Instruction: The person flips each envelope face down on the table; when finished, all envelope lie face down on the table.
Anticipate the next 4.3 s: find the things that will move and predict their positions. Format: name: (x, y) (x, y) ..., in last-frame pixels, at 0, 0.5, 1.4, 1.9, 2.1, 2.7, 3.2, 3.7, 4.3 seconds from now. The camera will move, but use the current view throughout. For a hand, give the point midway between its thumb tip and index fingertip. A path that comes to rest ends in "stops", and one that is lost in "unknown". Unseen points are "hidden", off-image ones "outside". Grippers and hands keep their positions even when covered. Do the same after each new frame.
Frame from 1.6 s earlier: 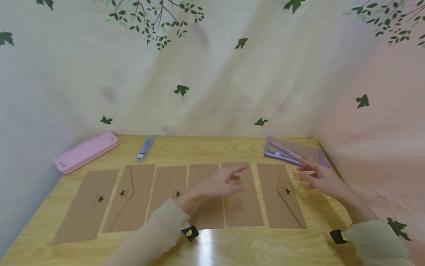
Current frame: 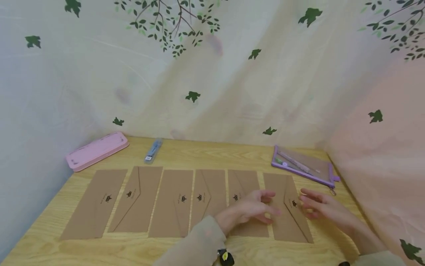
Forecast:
brown paper envelope: (287, 205) (287, 205) (287, 205) (287, 205) (287, 205) (290, 204) (291, 203) (297, 200) (295, 199)
left hand: (278, 204) (277, 203) (285, 205) (284, 208) (284, 208) (283, 208) (284, 209) (285, 207) (294, 204)
right hand: (303, 194) (304, 194) (305, 193) (304, 194) (304, 194) (303, 192) (301, 191) (307, 186) (301, 181)

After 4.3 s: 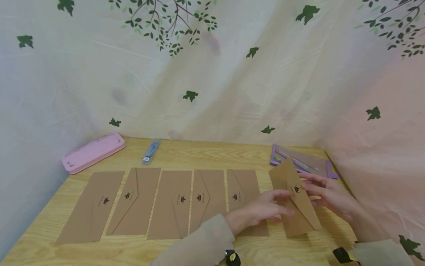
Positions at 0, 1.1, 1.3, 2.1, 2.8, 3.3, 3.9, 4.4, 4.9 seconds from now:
brown paper envelope: (295, 197) (292, 198) (291, 200) (289, 203) stops
left hand: (294, 202) (292, 195) (291, 195) (289, 192) (283, 199) (279, 200) (277, 200) (275, 199) (278, 199)
right hand: (300, 179) (292, 184) (291, 186) (291, 194) (297, 192) stops

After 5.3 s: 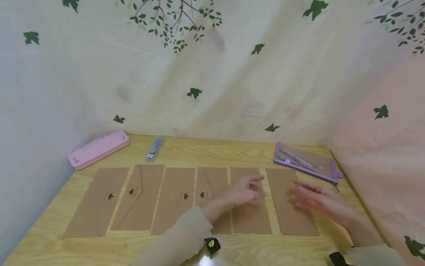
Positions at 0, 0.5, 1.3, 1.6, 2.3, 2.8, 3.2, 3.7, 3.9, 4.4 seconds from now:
left hand: (266, 186) (247, 182) (244, 187) (243, 187) (242, 192) (243, 193) (243, 193) (244, 195) stops
right hand: (296, 185) (277, 181) (272, 181) (270, 182) (268, 182) (270, 183) (270, 182) stops

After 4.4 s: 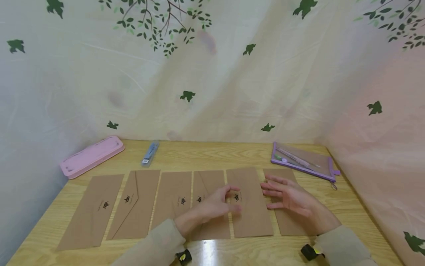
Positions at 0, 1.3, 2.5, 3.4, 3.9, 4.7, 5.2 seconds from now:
left hand: (243, 198) (243, 197) (245, 196) (246, 197) (252, 197) stops
right hand: (268, 180) (265, 180) (263, 180) (263, 180) (263, 180) (261, 181) (259, 179)

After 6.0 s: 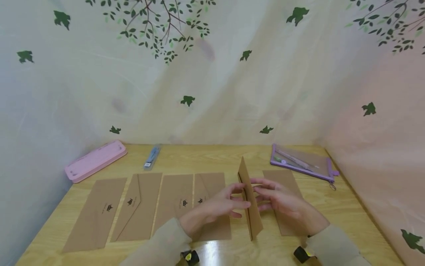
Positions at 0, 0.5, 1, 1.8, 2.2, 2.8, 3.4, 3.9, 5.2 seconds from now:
left hand: (249, 193) (248, 192) (241, 188) (243, 191) (241, 191) (236, 192) (236, 194) (235, 196) (209, 191)
right hand: (251, 186) (249, 190) (248, 192) (254, 189) (257, 188) (260, 188) (263, 188) (264, 188) (230, 189)

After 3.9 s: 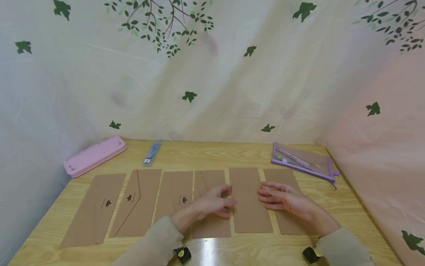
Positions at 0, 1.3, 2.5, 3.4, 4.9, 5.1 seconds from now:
left hand: (236, 194) (210, 189) (204, 191) (203, 195) stops
right hand: (266, 187) (231, 187) (228, 188) (228, 188) (230, 184) (231, 184)

